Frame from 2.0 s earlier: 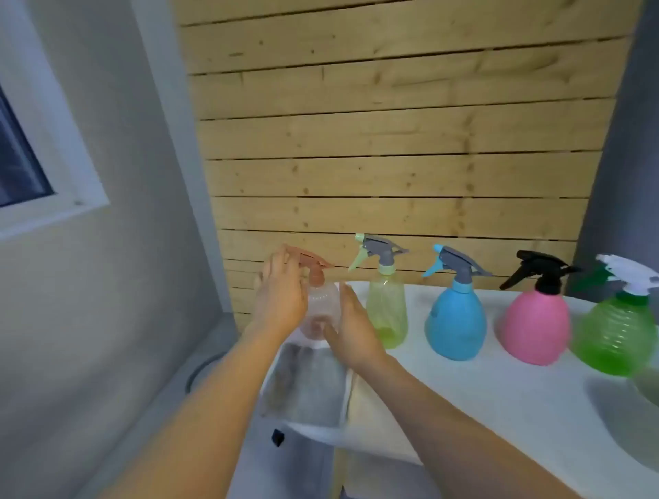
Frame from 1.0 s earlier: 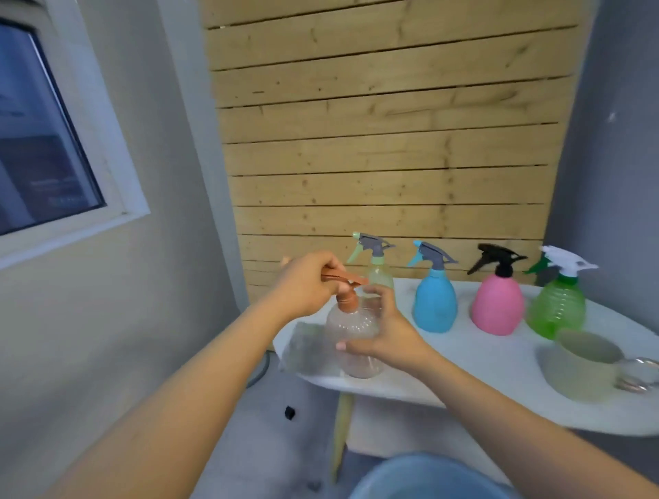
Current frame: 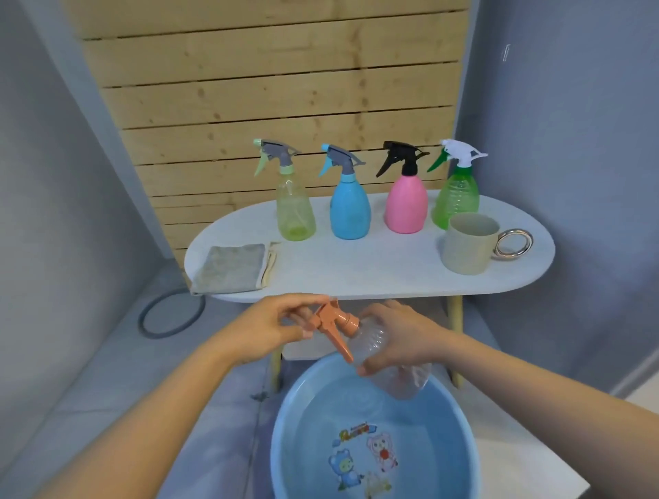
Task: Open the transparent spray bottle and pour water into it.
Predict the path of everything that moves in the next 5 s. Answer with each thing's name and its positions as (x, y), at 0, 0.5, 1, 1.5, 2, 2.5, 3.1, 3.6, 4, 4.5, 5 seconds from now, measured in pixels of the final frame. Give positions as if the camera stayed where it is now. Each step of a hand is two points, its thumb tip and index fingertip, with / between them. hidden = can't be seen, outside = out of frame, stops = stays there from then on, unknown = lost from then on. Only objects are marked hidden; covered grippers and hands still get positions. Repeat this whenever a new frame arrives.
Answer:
transparent ribbed bottle: (391, 360) (370, 346) (403, 349) (391, 336) (389, 322) (396, 302) (419, 268) (410, 269) (386, 287) (312, 364) (312, 404)
orange spray head with tube: (332, 320) (309, 309) (251, 286) (295, 279) (312, 268) stops
beige mug with ring handle: (470, 243) (470, 243) (470, 243) (470, 243) (470, 243) (470, 243) (470, 243) (458, 245) (440, 265) (383, 368) (375, 423)
left hand: (309, 335)/(332, 305) (299, 277)/(288, 276) (234, 257)/(239, 262) (280, 266)/(280, 267) (305, 270)/(312, 265) (412, 322)/(385, 254) (440, 279)/(402, 228) (433, 279)/(393, 229) (415, 305)/(370, 247) (319, 382)/(314, 328) (324, 421)/(312, 379)
right hand: (357, 372)/(356, 317) (347, 371)/(357, 305) (388, 368)/(378, 312) (369, 334)/(382, 289) (369, 317)/(385, 275) (387, 292)/(396, 257) (495, 241)/(503, 216) (485, 246)/(488, 249) (479, 265)/(472, 267) (409, 350)/(411, 356) (374, 397)/(374, 403)

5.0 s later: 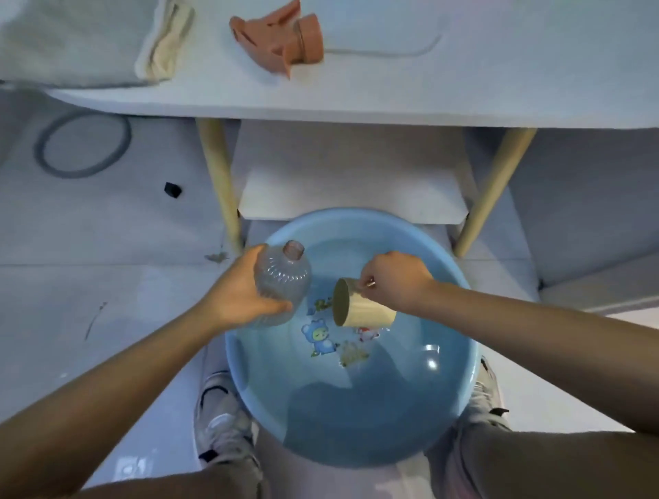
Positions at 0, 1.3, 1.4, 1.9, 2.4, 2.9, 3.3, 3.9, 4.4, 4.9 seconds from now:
transparent ribbed bottle: (280, 281) (298, 276) (299, 277) (311, 279) (313, 277) (317, 280) (317, 280) (320, 280) stops
beige mug with ring handle: (360, 303) (360, 280) (360, 273) (360, 256) (361, 251) (361, 248) (362, 246) (364, 241) (364, 235) (363, 233)
left hand: (295, 308)/(279, 252) (309, 301)/(284, 244) (308, 303)/(286, 244) (318, 308)/(296, 247) (321, 305)/(300, 245) (326, 309)/(303, 250) (327, 308)/(304, 250) (331, 309)/(307, 253) stops
right hand: (365, 278)/(363, 284) (392, 275)/(404, 290) (391, 268)/(405, 284) (391, 246)/(411, 263) (391, 239)/(411, 257) (390, 237)/(408, 254) (388, 235)/(407, 252) (388, 231)/(405, 248) (384, 229)/(400, 245) (382, 229)/(395, 243)

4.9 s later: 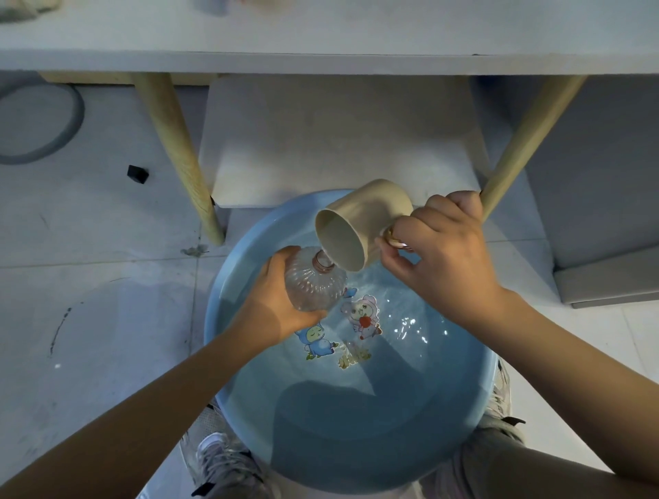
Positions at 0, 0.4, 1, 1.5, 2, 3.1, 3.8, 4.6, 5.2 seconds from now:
beige mug with ring handle: (362, 224) (360, 221) (355, 219) (374, 261) (360, 272) (355, 244) (356, 241) (359, 230) (358, 224)
right hand: (387, 219)/(402, 236) (380, 220)/(403, 242) (379, 223)/(398, 241) (395, 254)/(408, 266) (382, 276)/(391, 282) (391, 241)/(418, 265) (388, 233)/(413, 257) (386, 225)/(410, 249) (381, 224)/(405, 247)

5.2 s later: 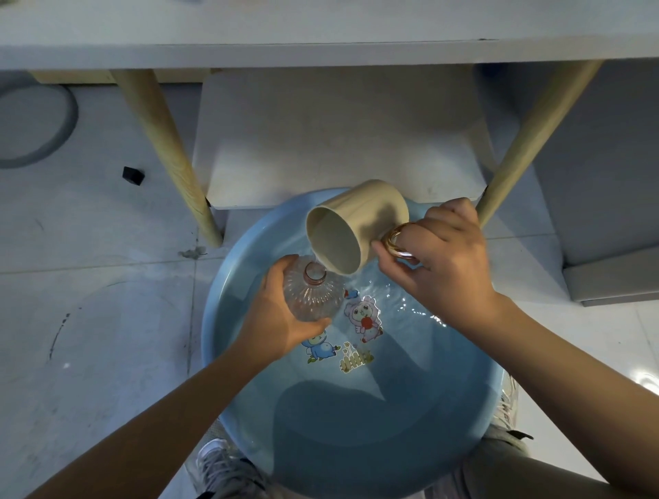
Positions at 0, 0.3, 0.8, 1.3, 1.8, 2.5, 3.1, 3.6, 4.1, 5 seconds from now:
transparent ribbed bottle: (313, 289) (315, 288) (316, 289) (315, 291) (314, 289) (306, 291) (302, 287) (297, 286) (304, 286) (311, 289)
beige mug with ring handle: (356, 226) (356, 224) (351, 222) (344, 223) (341, 221) (381, 233) (376, 268) (368, 264) (362, 236) (356, 221)
left hand: (330, 323)/(300, 257) (332, 321)/(302, 257) (334, 322)/(302, 258) (332, 322)/(301, 259) (334, 321)/(303, 260) (333, 328)/(296, 262) (326, 321)/(291, 255) (323, 317)/(286, 254) (328, 320)/(295, 255) (335, 323)/(304, 257)
right hand: (381, 226)/(407, 250) (381, 226)/(404, 247) (376, 227)/(401, 247) (367, 236)/(397, 255) (365, 237)/(395, 259) (411, 229)/(433, 250) (400, 283)/(403, 284) (394, 254)/(418, 275) (398, 233)/(426, 258) (387, 221)/(413, 245)

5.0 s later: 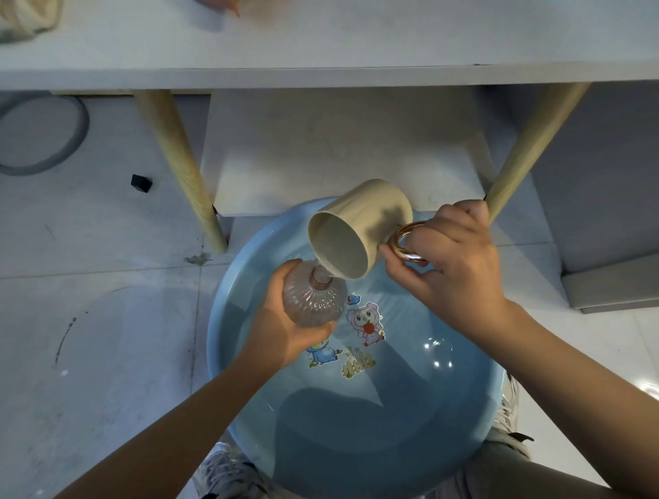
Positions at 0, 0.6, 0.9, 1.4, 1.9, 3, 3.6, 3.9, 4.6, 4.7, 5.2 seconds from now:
transparent ribbed bottle: (315, 294) (315, 294) (316, 296) (315, 294) (313, 294) (301, 291) (302, 291) (307, 291) (311, 293) stops
beige mug with ring handle: (359, 228) (358, 224) (355, 224) (350, 220) (344, 217) (371, 285) (370, 244) (359, 242) (358, 230) (357, 229) (356, 225)
left hand: (338, 328)/(308, 263) (335, 326)/(309, 264) (337, 329)/(308, 264) (339, 328)/(308, 264) (336, 327)/(307, 265) (325, 322)/(289, 263) (326, 321)/(288, 262) (332, 324)/(296, 263) (334, 326)/(304, 263) stops
right hand: (389, 229)/(415, 251) (387, 228)/(410, 250) (385, 230)/(409, 251) (379, 232)/(408, 259) (375, 232)/(402, 258) (391, 289)/(399, 296) (407, 241)/(431, 266) (397, 240)/(422, 262) (387, 230)/(410, 252) stops

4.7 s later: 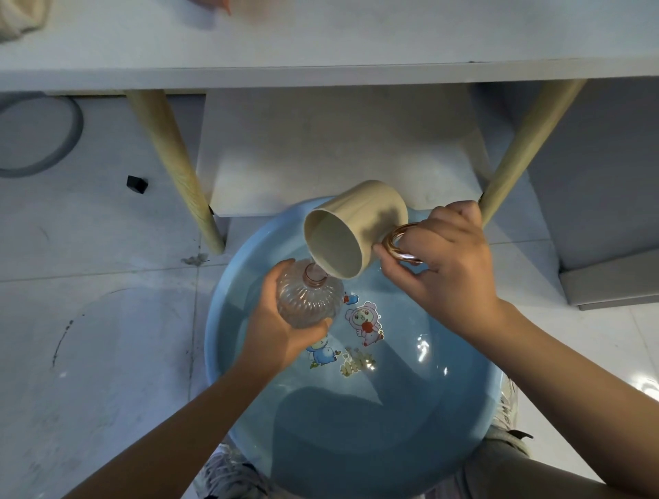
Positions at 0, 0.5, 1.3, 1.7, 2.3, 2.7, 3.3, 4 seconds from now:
transparent ribbed bottle: (310, 293) (310, 294) (299, 289) (293, 289) (273, 297) (151, 318) hidden hidden
beige mug with ring handle: (354, 228) (353, 224) (376, 233) (373, 261) (355, 286) (364, 268) hidden hidden
left hand: (333, 325)/(301, 263) (332, 327)/(301, 264) (322, 315)/(284, 259) (313, 316)/(275, 259) (298, 325)/(259, 253) (171, 405)/(141, 169) unknown
right hand: (384, 229)/(408, 250) (381, 229)/(405, 250) (411, 231)/(431, 258) (399, 280)/(390, 296) (378, 271)/(405, 283) (416, 194)/(471, 213) unknown

